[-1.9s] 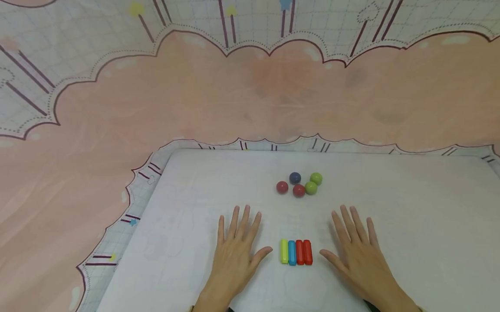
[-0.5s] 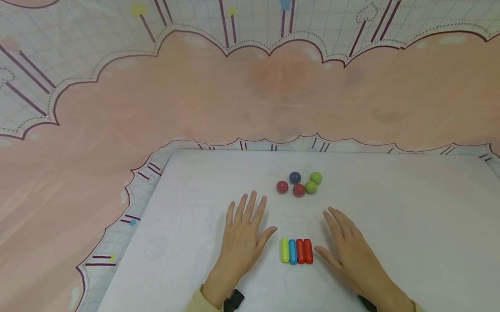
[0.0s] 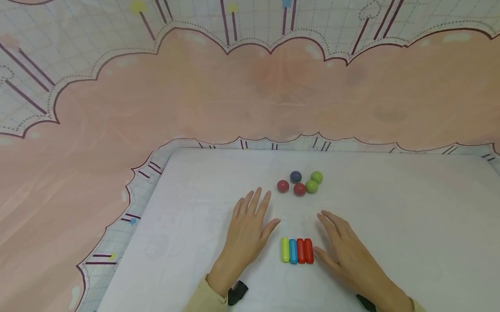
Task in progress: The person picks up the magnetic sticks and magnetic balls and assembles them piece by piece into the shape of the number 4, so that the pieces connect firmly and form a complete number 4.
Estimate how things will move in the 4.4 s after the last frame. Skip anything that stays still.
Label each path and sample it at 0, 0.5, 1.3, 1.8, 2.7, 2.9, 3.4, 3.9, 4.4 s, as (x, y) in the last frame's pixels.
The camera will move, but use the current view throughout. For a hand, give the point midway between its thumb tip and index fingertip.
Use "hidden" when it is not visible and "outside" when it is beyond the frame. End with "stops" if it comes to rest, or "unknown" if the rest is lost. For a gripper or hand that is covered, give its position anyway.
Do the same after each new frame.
left hand: (269, 207) (271, 201) (275, 195) (274, 190) (276, 187) stops
right hand: (309, 234) (307, 240) (304, 247) (303, 252) (304, 253) (305, 252) (304, 252) (306, 250) (308, 250)

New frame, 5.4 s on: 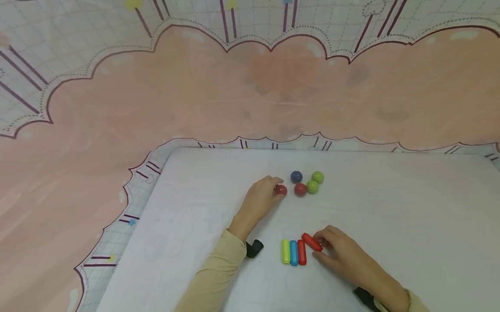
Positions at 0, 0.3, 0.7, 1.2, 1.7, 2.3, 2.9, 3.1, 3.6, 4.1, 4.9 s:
red magnetic ball: (281, 191) (280, 193) (278, 196) (279, 195) (281, 198) (279, 203) (277, 209) (277, 211) (278, 216) stops
red magnetic stick: (312, 242) (312, 241) (312, 241) (314, 237) (313, 234) (313, 229) (312, 224) (311, 222) (305, 218) (301, 218) (298, 219)
left hand: (277, 190) (276, 193) (274, 196) (275, 195) (276, 198) (274, 204) (272, 210) (273, 212) (273, 217) stops
right hand: (307, 249) (309, 247) (310, 246) (311, 242) (310, 238) (310, 232) (309, 229) (308, 227) (304, 224) (299, 223) (296, 224)

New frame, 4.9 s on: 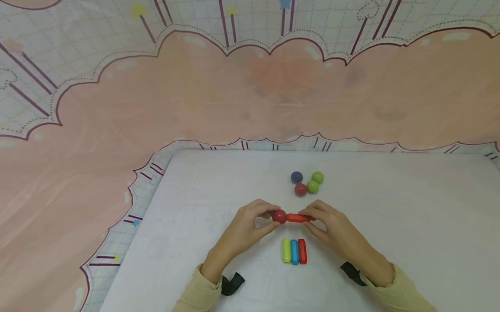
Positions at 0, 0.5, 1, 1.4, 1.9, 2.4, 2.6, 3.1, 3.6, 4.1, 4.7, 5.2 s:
red magnetic ball: (280, 217) (279, 216) (278, 217) (278, 217) (274, 216) (269, 215) (268, 215) (267, 217) stops
red magnetic stick: (298, 218) (297, 218) (296, 218) (296, 218) (292, 217) (287, 216) (285, 216) (284, 219) stops
left hand: (275, 218) (275, 218) (275, 219) (274, 219) (271, 217) (267, 216) (266, 216) (265, 218) stops
right hand: (296, 223) (295, 223) (294, 222) (294, 222) (295, 222) (296, 215) (296, 212) (294, 204) (292, 200) (294, 194) stops

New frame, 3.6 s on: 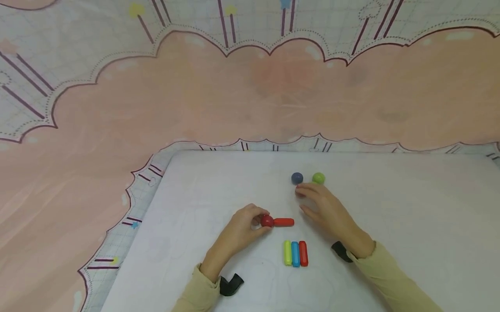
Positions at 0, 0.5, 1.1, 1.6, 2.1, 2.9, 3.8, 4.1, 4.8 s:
red magnetic ball: (267, 222) (268, 222) (267, 221) (268, 221) (268, 221) (268, 221) (267, 213) stops
red magnetic stick: (284, 223) (284, 223) (285, 223) (285, 223) (285, 223) (285, 222) (285, 212) stops
red magnetic ball: (299, 192) (299, 192) (300, 192) (298, 192) (296, 196) (298, 200) (303, 203) stops
left hand: (265, 223) (265, 223) (266, 223) (266, 223) (266, 223) (266, 222) (264, 215) stops
right hand: (293, 201) (294, 196) (291, 194) (291, 195) (289, 198) (290, 202) (295, 208) stops

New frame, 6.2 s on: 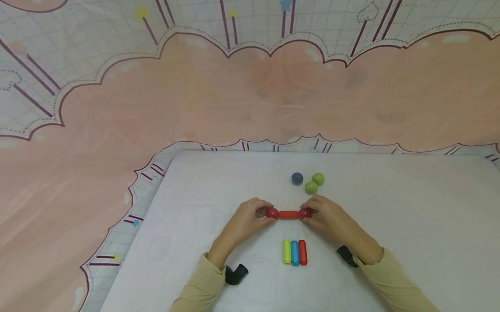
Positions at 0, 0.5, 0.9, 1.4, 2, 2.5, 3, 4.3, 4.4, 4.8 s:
left hand: (269, 214) (268, 213) (266, 212) (266, 213) (272, 226) (279, 238) (284, 250) stops

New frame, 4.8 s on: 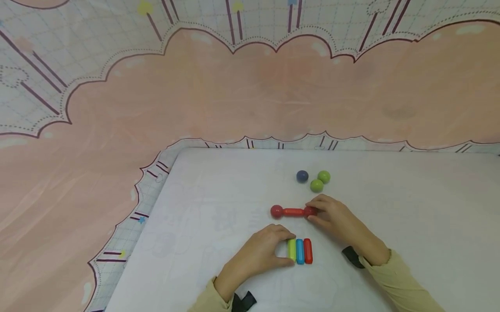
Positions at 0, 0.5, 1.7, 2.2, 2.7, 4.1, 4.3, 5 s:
yellow magnetic stick: (292, 250) (291, 249) (279, 226) (276, 220) (274, 212) (271, 196) stops
left hand: (289, 251) (288, 249) (276, 227) (274, 220) (271, 213) (267, 195) stops

